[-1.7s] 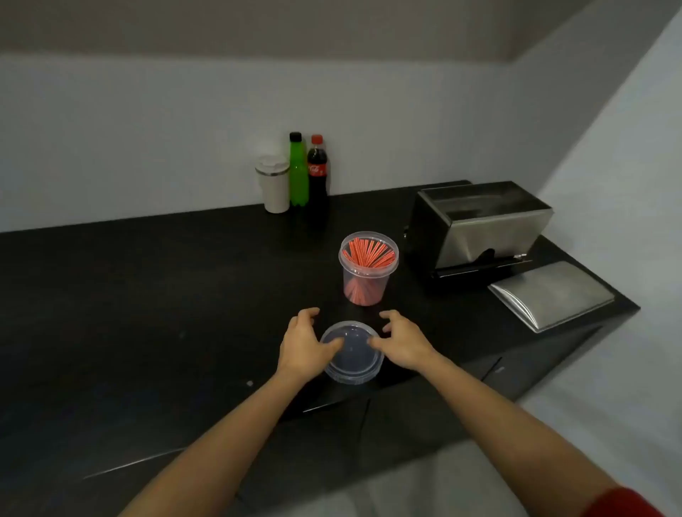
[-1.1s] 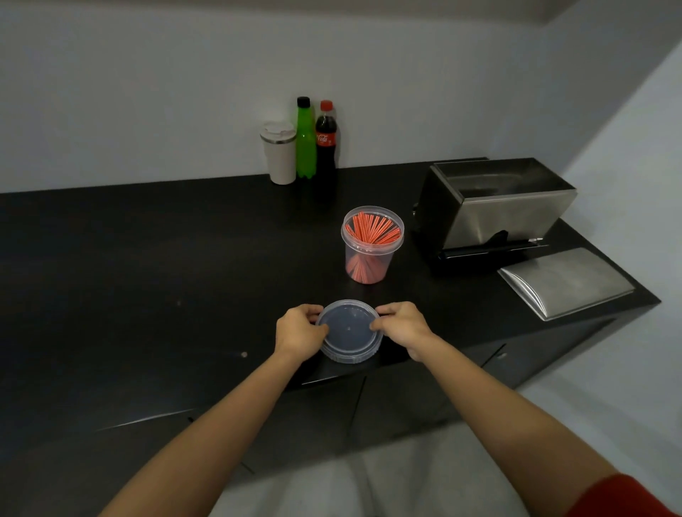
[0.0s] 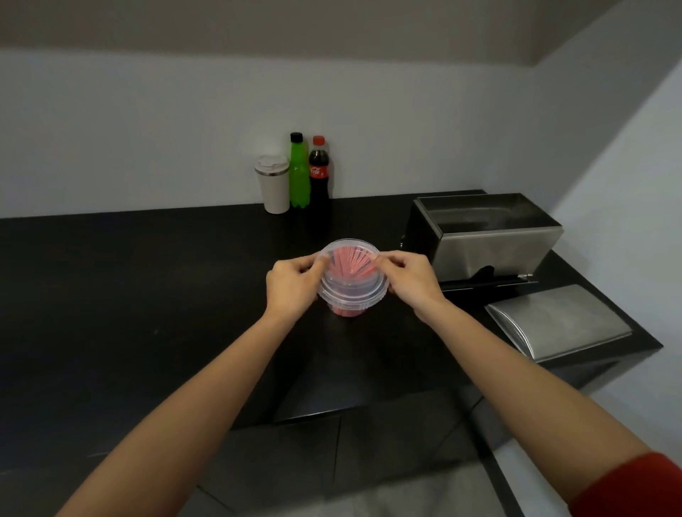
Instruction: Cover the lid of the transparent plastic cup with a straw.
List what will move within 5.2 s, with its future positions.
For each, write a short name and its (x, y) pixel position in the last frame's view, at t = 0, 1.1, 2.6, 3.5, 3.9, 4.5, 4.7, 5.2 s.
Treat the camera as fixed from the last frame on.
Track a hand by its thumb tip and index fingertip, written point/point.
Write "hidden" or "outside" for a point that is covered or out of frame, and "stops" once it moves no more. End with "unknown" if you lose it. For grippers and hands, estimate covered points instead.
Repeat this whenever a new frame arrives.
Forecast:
round clear plastic lid: (353, 273) (351, 257) (348, 259) stops
left hand: (325, 255)/(321, 252) (332, 240)/(327, 240) (338, 233)/(334, 254) (339, 244)/(327, 247) (338, 246)/(327, 246) (352, 265)/(325, 251) (352, 266)/(336, 252) (347, 263)/(330, 257)
right hand: (373, 255)/(368, 254) (368, 244)/(366, 244) (357, 231)/(363, 258) (358, 235)/(372, 247) (360, 231)/(368, 246) (362, 235)/(366, 257) (356, 243)/(369, 255) (348, 239)/(365, 256)

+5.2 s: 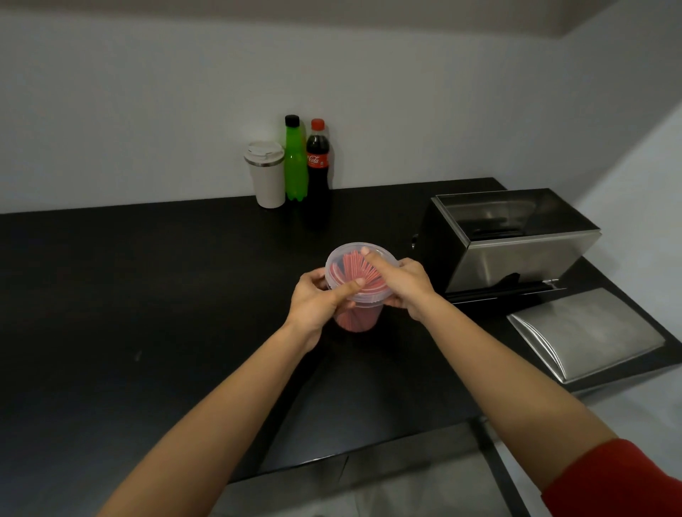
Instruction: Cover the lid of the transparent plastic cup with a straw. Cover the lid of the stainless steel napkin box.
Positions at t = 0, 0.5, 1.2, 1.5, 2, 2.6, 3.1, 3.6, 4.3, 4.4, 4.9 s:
left hand: (362, 279)/(339, 268) (354, 280)/(348, 275) (344, 272)/(333, 288) (347, 227)/(333, 247) (361, 235)/(347, 259) (361, 235)/(348, 258) (365, 227)/(354, 212) (469, 261)/(460, 241) (582, 333)/(558, 306) (580, 337)/(550, 305) (564, 340)/(519, 307)
right hand: (361, 249)/(379, 266) (367, 282)/(380, 268) (380, 262)/(376, 262) (385, 238)/(383, 259) (399, 245)/(389, 268) (395, 243)/(386, 265) (396, 228)/(394, 228) (487, 243)/(483, 245) (614, 315)/(614, 303) (617, 318)/(616, 303) (625, 318)/(626, 312)

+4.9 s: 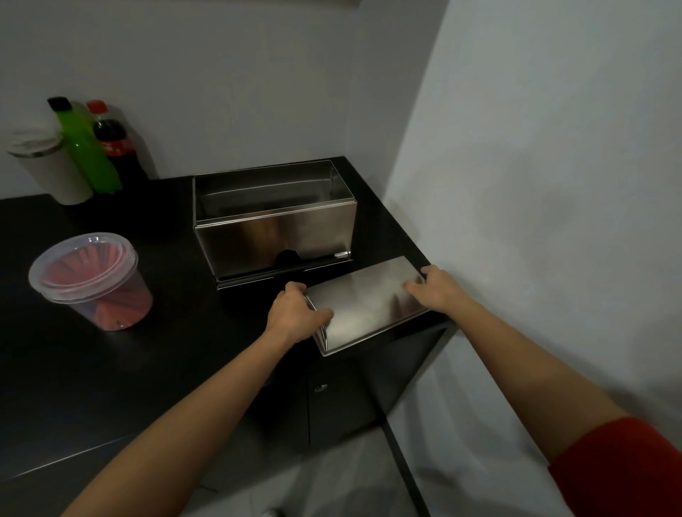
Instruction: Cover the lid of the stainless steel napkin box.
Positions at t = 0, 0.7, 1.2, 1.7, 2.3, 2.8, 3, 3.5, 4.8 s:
curved stainless steel lid: (365, 304) (373, 304) (375, 303) (377, 302) (378, 307) (368, 303) (350, 294) (298, 238) (276, 187)
left hand: (330, 312)/(300, 284) (338, 322)/(301, 283) (339, 322)/(305, 281) (337, 319)/(305, 281) (321, 293)/(296, 287) (308, 290)/(297, 299) (288, 276)/(280, 276) (217, 215)/(220, 217) (208, 160)/(202, 182)
right hand: (402, 283)/(417, 277) (419, 268)/(424, 283) (420, 261)/(428, 277) (409, 263)/(421, 283) (417, 279)/(417, 288) (415, 260)/(418, 279) (403, 255)/(404, 260) (354, 194)/(362, 193) (319, 153)/(337, 174)

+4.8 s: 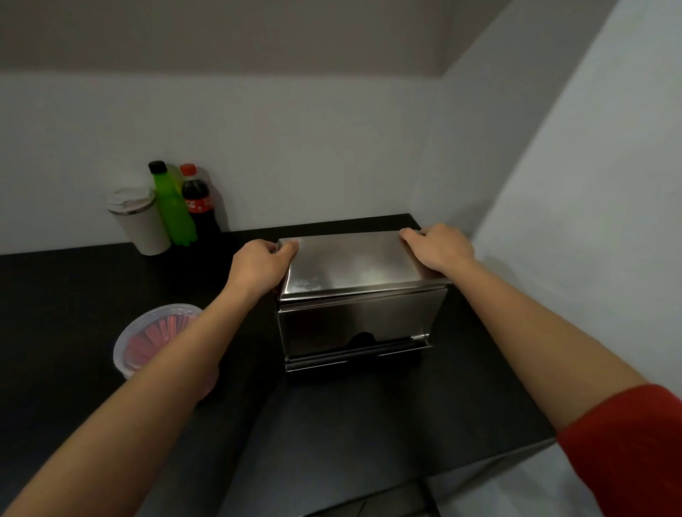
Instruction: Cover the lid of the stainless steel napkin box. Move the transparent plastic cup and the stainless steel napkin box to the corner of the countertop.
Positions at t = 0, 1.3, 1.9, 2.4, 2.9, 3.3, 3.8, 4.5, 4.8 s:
round clear plastic lid: (156, 336) (156, 336) (156, 336) (156, 336) (156, 336) (156, 336) (156, 336) (166, 340) (181, 323)
clear plastic cup of red straws: (162, 350) (162, 350) (162, 350) (162, 350) (162, 350) (162, 350) (162, 350) (184, 359) (197, 343)
left hand: (294, 236)/(283, 255) (292, 240)/(277, 251) (292, 245)/(271, 247) (293, 247)/(271, 244) (292, 261)/(266, 241) (243, 318)/(213, 279) (162, 362)/(110, 293) (170, 394)/(142, 319) (187, 372)/(157, 305)
right hand: (403, 228)/(418, 247) (404, 228)/(420, 248) (403, 230)/(422, 256) (408, 233)/(416, 248) (381, 251)/(399, 230) (314, 293)/(326, 259) (178, 325)/(197, 283) (131, 381)/(196, 311) (156, 359)/(206, 299)

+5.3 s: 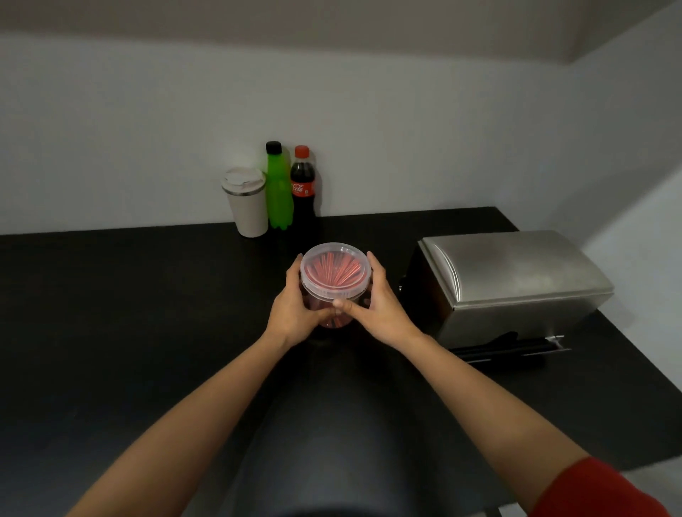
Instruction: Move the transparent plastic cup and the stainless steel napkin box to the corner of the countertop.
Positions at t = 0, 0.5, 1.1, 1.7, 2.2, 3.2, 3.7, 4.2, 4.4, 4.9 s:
round clear plastic lid: (336, 269) (333, 231) (345, 204) (349, 192) stops
clear plastic cup of red straws: (336, 290) (332, 249) (343, 221) (347, 209) stops
left hand: (340, 308)/(304, 254) (331, 265)/(307, 222) (339, 241)/(323, 219) (343, 227)/(328, 208) (342, 227)/(328, 206) (344, 230)/(328, 209) (342, 228)/(326, 208) (382, 242)/(374, 214) (416, 253)/(402, 219) (492, 339)/(435, 279)
right hand: (331, 302)/(367, 252) (326, 261)/(359, 221) (334, 230)/(359, 197) (340, 220)/(355, 199) (341, 219)/(359, 199) (340, 222)/(354, 204) (350, 218)/(382, 206) (395, 209)/(419, 183) (438, 215)/(458, 189) (569, 271)/(593, 241)

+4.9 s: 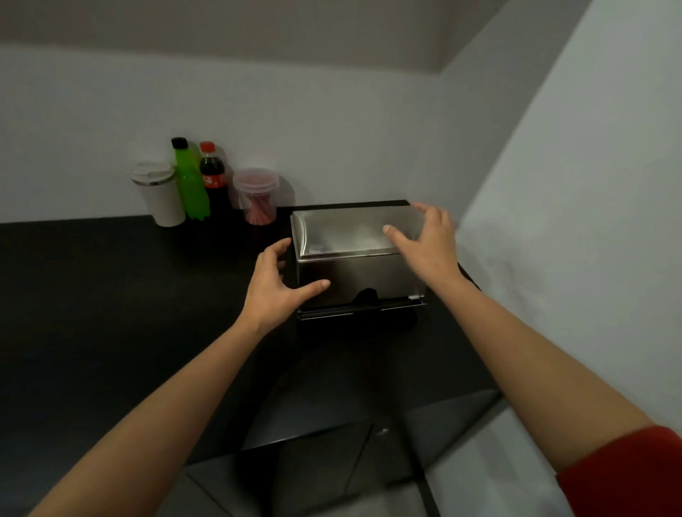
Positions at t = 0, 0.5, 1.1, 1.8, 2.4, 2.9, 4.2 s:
curved stainless steel lid: (359, 230) (359, 230) (364, 230) (355, 212) (344, 189) (338, 176) (335, 167)
stainless steel napkin box: (360, 269) (365, 268) (365, 268) (356, 247) (345, 221) (339, 206) (337, 194)
left hand: (325, 282)/(287, 237) (329, 317)/(290, 261) (322, 320)/(294, 271) (317, 292)/(291, 249) (311, 260)/(284, 222) (307, 240)/(285, 209) (305, 230)/(286, 207)
right hand: (385, 223)/(413, 202) (400, 295)/(448, 247) (389, 307)/(426, 256) (376, 282)/(418, 231) (366, 252)/(405, 205) (357, 235)/(390, 196) (355, 224)/(381, 194)

